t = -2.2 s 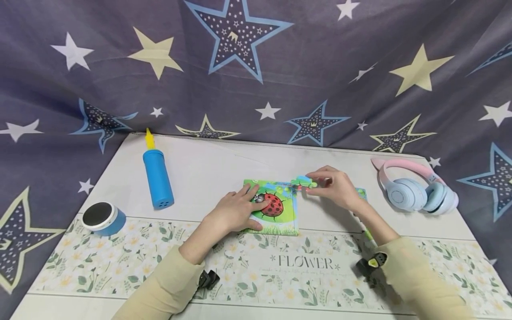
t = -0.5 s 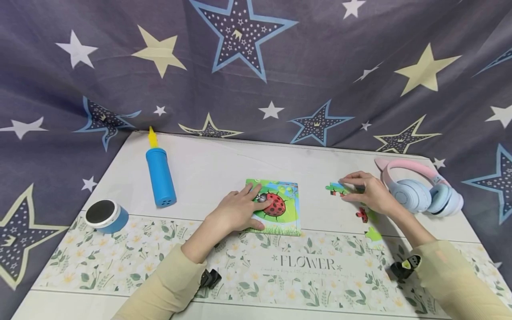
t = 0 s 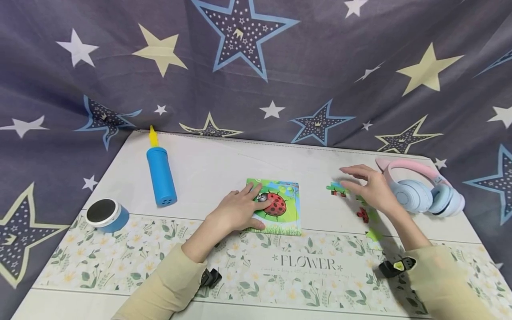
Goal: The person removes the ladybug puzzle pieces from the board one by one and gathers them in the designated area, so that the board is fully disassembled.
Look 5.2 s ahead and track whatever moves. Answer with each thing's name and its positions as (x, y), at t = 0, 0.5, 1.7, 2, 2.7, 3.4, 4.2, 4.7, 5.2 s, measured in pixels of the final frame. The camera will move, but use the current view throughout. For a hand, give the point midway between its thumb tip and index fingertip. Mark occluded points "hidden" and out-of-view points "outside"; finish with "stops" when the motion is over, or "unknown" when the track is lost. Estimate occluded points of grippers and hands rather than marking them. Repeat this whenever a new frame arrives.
left hand: (264, 214) (264, 214) (259, 207) stops
right hand: (335, 176) (318, 163) (268, 196) (266, 200) (265, 201) (266, 202) (267, 203) (269, 200) (271, 196)

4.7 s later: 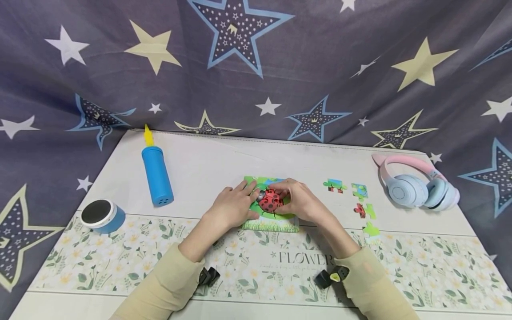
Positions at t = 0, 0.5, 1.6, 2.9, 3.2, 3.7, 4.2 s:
red spotted center puzzle piece: (271, 200) (271, 197) (337, 202) stops
right hand: (266, 198) (268, 194) (334, 201) (336, 203) (335, 196) (317, 177) (282, 193)

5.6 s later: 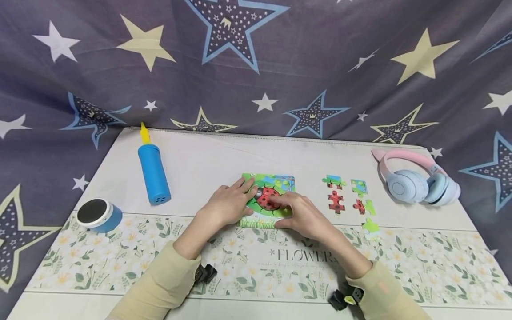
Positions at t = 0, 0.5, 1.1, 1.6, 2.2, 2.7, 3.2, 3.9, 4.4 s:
green grass puzzle edge piece: (268, 219) (270, 216) (270, 216) (272, 215) (317, 215) (340, 225) (342, 228) stops
right hand: (265, 211) (264, 215) (264, 215) (269, 212) (316, 214) (338, 224) (340, 227) (338, 222) (316, 185)

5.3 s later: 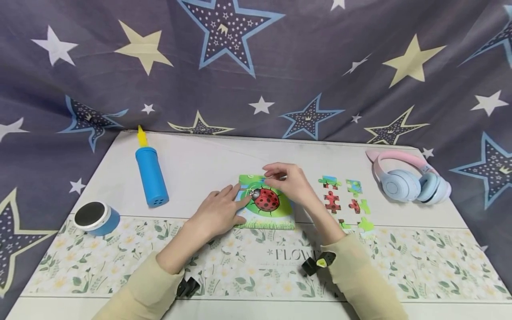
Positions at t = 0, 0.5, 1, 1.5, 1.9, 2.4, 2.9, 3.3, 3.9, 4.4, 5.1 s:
green corner puzzle piece with ladybug eye: (248, 182) (248, 182) (248, 182) (248, 182) (248, 183) (248, 182) (249, 183) (249, 183) (253, 180) (265, 177) (299, 179)
right hand: (260, 175) (249, 186) (249, 188) (248, 186) (249, 184) (250, 184) (250, 185) (250, 184) (252, 180) (265, 177) (298, 180)

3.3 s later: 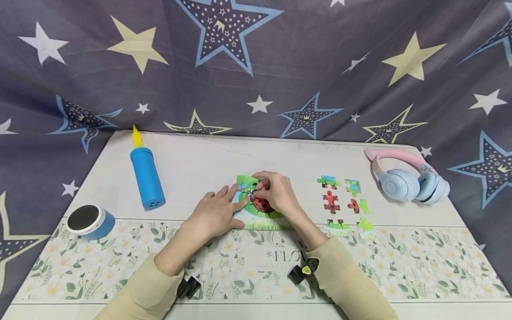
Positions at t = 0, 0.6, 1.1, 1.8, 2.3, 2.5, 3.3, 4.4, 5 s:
green corner puzzle piece with ladybug eye: (247, 183) (252, 180) (264, 177) (298, 179) (305, 180) stops
right hand: (248, 185) (250, 180) (263, 178) (297, 180) (304, 179) (304, 180) (304, 178) (277, 160) (250, 187)

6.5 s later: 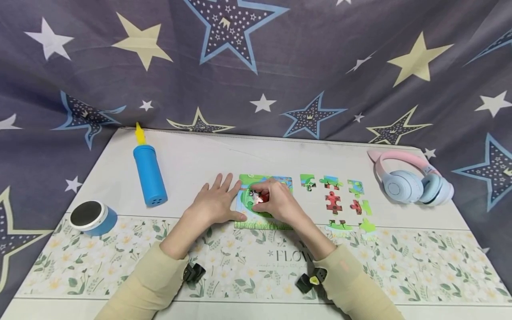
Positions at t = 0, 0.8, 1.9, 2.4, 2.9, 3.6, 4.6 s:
green puzzle edge piece with ladybug face: (249, 199) (249, 198) (249, 198) (249, 198) (249, 198) (251, 196) (305, 194)
right hand: (245, 198) (246, 198) (245, 199) (245, 198) (244, 200) (247, 192) (304, 193)

